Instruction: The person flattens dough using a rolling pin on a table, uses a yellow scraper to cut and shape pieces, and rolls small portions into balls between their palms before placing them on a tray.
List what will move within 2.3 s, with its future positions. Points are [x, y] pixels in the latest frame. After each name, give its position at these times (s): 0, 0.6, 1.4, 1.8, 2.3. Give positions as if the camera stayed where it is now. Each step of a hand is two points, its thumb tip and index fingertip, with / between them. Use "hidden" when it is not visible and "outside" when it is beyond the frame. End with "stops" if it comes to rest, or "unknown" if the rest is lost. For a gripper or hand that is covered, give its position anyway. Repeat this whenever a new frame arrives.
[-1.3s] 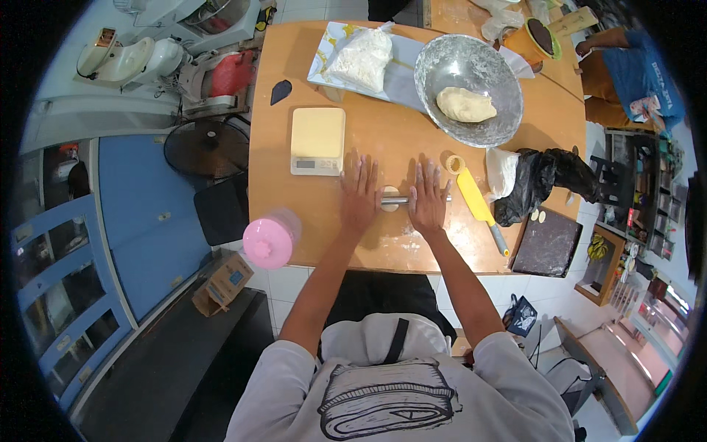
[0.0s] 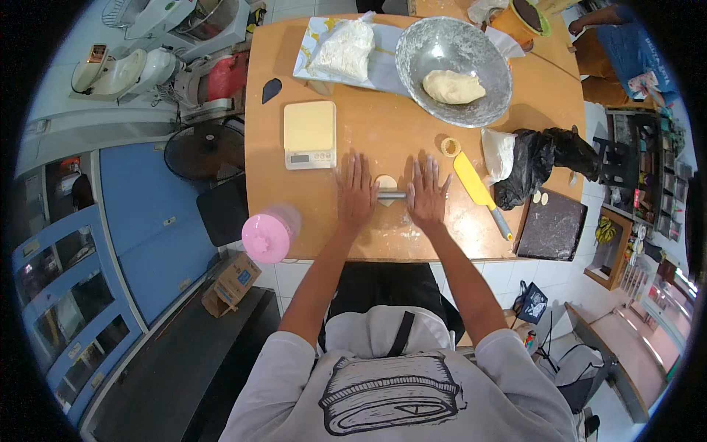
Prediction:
metal rolling pin: [397, 194] [396, 181] [399, 201] [398, 177] [398, 201]
left hand: [378, 180]/[368, 154] [379, 152]/[368, 125] [381, 198]/[368, 174] [380, 143]/[370, 117] [383, 203]/[369, 179]
right hand: [412, 182]/[419, 158] [414, 157]/[422, 132] [413, 197]/[418, 174] [416, 148]/[426, 126] [414, 194]/[419, 170]

